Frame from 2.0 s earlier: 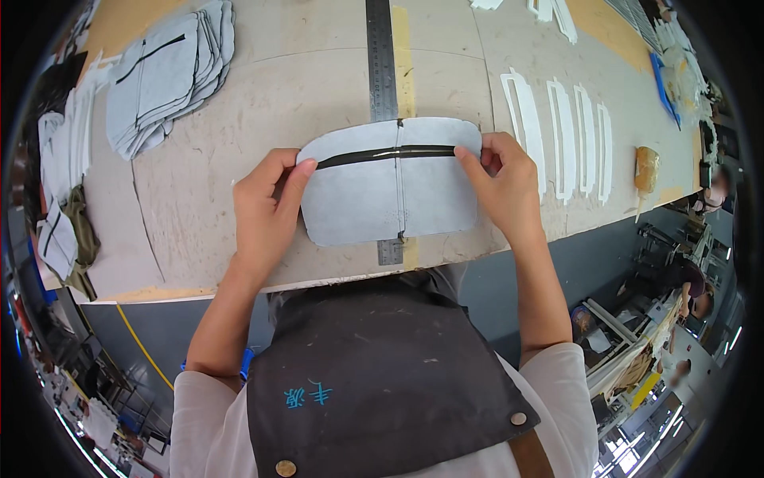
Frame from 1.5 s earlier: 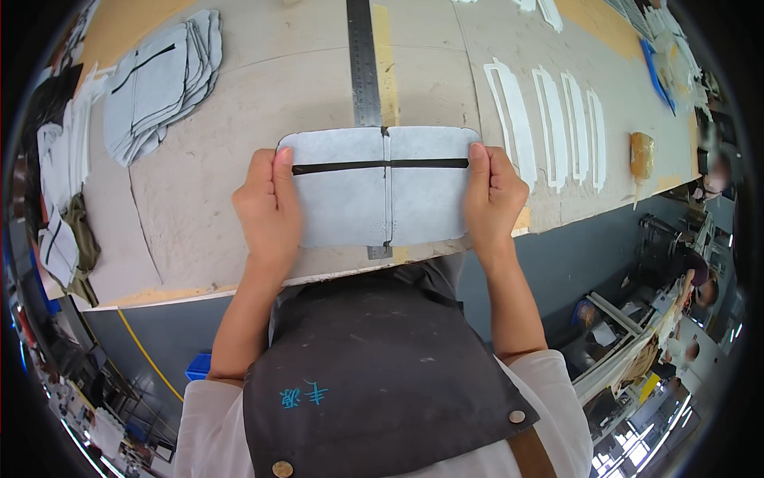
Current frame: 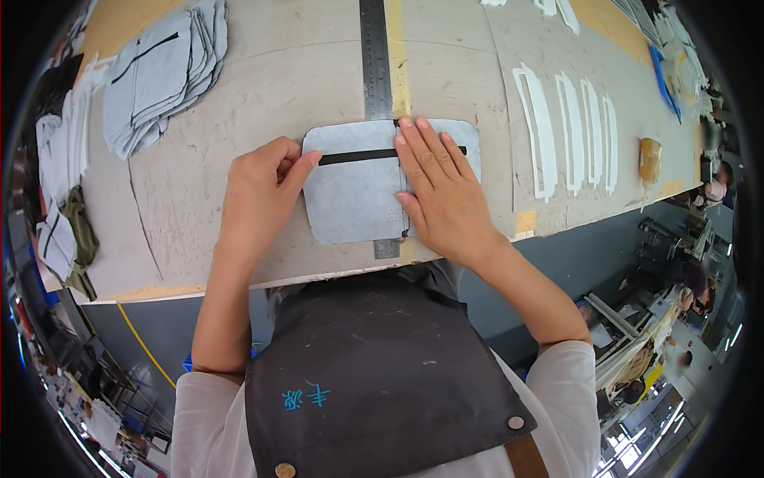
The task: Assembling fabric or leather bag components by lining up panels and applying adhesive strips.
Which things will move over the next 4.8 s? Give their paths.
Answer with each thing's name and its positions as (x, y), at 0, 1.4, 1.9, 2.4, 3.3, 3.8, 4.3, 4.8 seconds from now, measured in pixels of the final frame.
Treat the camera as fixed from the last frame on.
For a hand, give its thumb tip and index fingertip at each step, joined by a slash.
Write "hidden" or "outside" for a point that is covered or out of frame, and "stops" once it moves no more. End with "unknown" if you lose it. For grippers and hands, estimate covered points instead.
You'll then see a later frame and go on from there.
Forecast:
left hand: (309, 152)/(293, 166) (347, 202)/(353, 164) (383, 207)/(374, 139) (386, 189)/(372, 129) (392, 215)/(391, 149) (375, 191)/(385, 143) (353, 225)/(382, 176) (476, 194)/(498, 172)
right hand: (397, 195)/(400, 137) (397, 206)/(400, 148) (405, 195)/(396, 147) (411, 190)/(424, 132) (409, 197)/(430, 135) unknown

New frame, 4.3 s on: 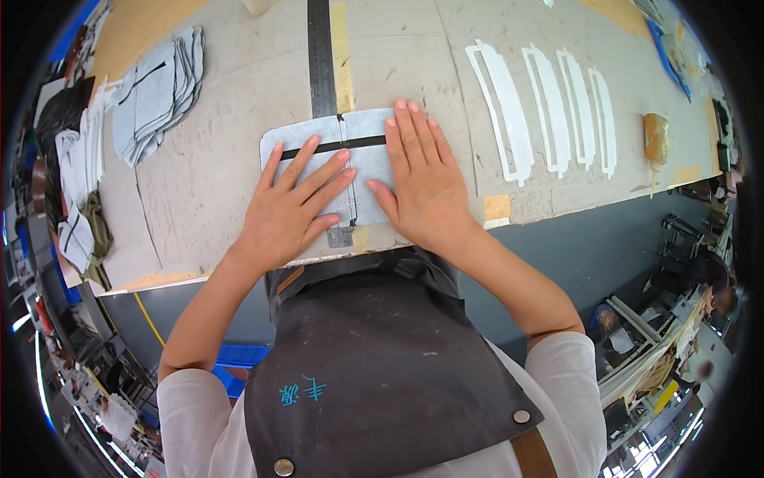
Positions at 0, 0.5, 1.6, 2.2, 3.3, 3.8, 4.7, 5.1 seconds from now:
white slotted adhesive strip: (507, 110) (507, 110) (435, 75) (328, 94) (357, 141) (363, 140) (364, 139) (376, 140)
left hand: (328, 220)/(349, 171) (441, 183)/(460, 157) (369, 90)/(364, 78) (229, 129)/(239, 111) (276, 150)/(273, 154) stops
right hand: (370, 182)/(392, 122) (525, 191)/(514, 160) (537, 155)/(556, 120) (407, 73)/(405, 59) (428, 132)/(432, 132) (437, 126)/(440, 129) (438, 121)/(443, 127) (437, 119)/(443, 125)

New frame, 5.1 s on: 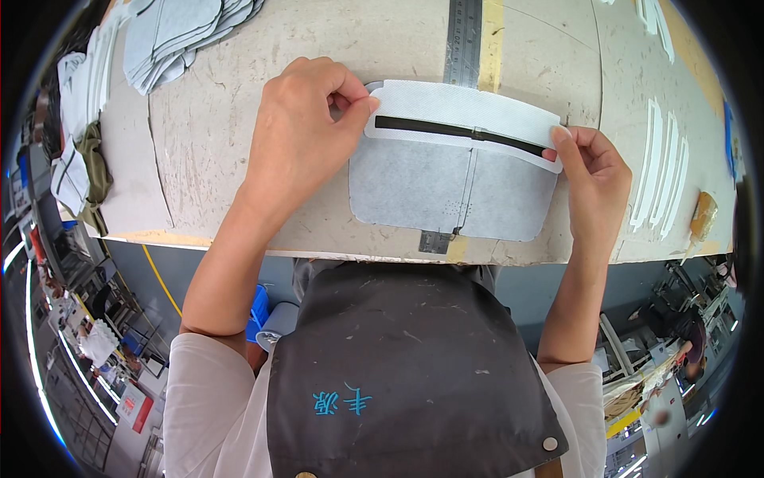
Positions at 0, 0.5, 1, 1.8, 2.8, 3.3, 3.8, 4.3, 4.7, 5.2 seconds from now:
white slotted adhesive strip: (470, 118) (470, 119) (462, 120) (454, 119) (453, 116) (462, 117) stops
right hand: (555, 130)/(554, 135) (554, 129)/(554, 134) (558, 141)/(561, 143) (544, 139)/(553, 143) (544, 190)/(540, 160) (548, 198)/(549, 163) (554, 188)/(553, 159) (522, 186)/(521, 161) (518, 190)/(519, 163) (517, 196)/(518, 162)

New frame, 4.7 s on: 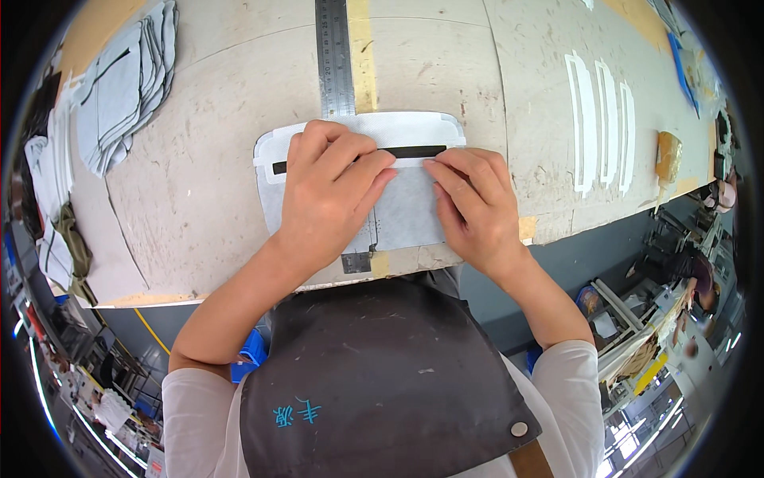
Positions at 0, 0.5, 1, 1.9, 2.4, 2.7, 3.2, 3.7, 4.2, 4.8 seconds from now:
white slotted adhesive strip: (366, 135) (369, 135) (365, 136) (366, 136) (364, 136) (364, 136) (364, 136) (361, 138) (370, 142) (388, 162)
left hand: (384, 177)/(385, 161) (386, 178)/(384, 165) (312, 179)/(307, 160) (293, 182)/(288, 175) (335, 218)/(354, 178) (326, 218)/(343, 177) (292, 216)/(302, 188) (270, 200)/(271, 173) (356, 151)/(362, 122) (371, 160)/(361, 150)
right hand: (444, 190)/(431, 164) (443, 195)/(431, 164) (450, 190)/(437, 156) (411, 200)/(383, 166) (401, 203)/(381, 163) (412, 204)/(388, 166) (455, 207)/(440, 170) (480, 185)/(463, 166) (412, 98)/(405, 93) (416, 112)/(414, 103)

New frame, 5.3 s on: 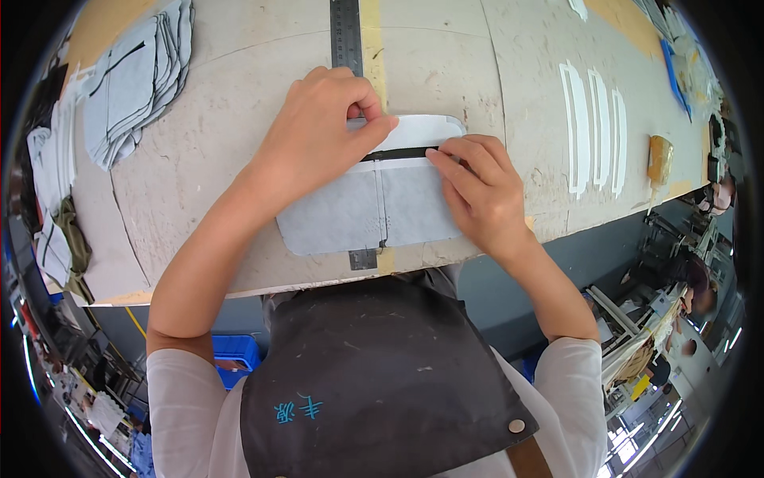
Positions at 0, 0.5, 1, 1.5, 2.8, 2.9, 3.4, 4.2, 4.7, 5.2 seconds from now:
left hand: (385, 122)/(364, 119) (406, 113)/(385, 111) (404, 112)/(383, 110) (377, 111)/(361, 104) (305, 145)/(300, 142) (299, 151)/(298, 137) (379, 206)/(384, 132) (280, 222)/(290, 175) (278, 231)/(292, 184) (276, 225)/(282, 182)
right hand: (448, 175)/(435, 156) (444, 177)/(433, 155) (439, 180)/(432, 156) (434, 182)/(417, 147) (388, 176)/(355, 150) (390, 176)/(356, 149) (408, 179)/(389, 134) (459, 198)/(453, 144) (481, 203)/(465, 160) (480, 199)/(464, 164)

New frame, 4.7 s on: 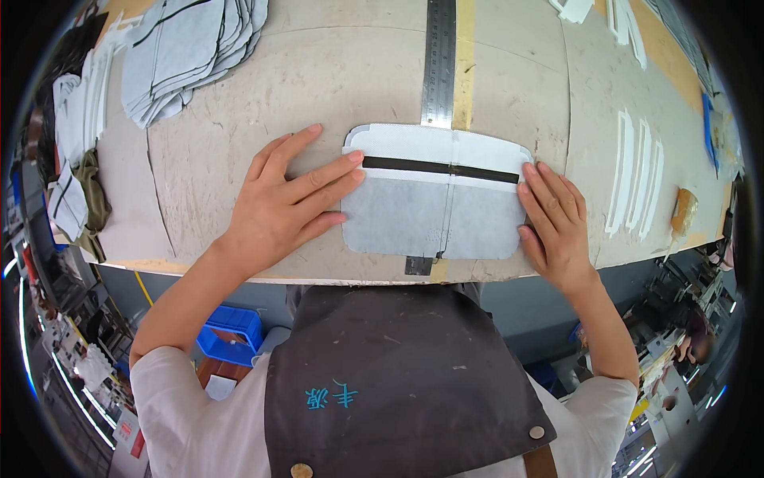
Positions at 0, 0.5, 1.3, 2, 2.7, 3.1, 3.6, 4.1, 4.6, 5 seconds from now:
left hand: (326, 219)/(354, 175) (325, 212)/(343, 171) (334, 206)/(347, 179) (349, 216)/(361, 190) (352, 212)/(367, 191) (354, 213)/(367, 189) (352, 211)/(368, 190) (344, 213)/(357, 194) (334, 198)/(353, 183) (331, 184)/(355, 168)
right hand: (524, 224)/(520, 183) (525, 221)/(519, 186) (521, 218)/(515, 196) (387, 157)/(390, 152) (389, 153)/(391, 145) (394, 162)/(386, 148) (404, 176)/(392, 155) (480, 232)/(470, 202) (500, 230)/(507, 193) (499, 223)/(509, 187)

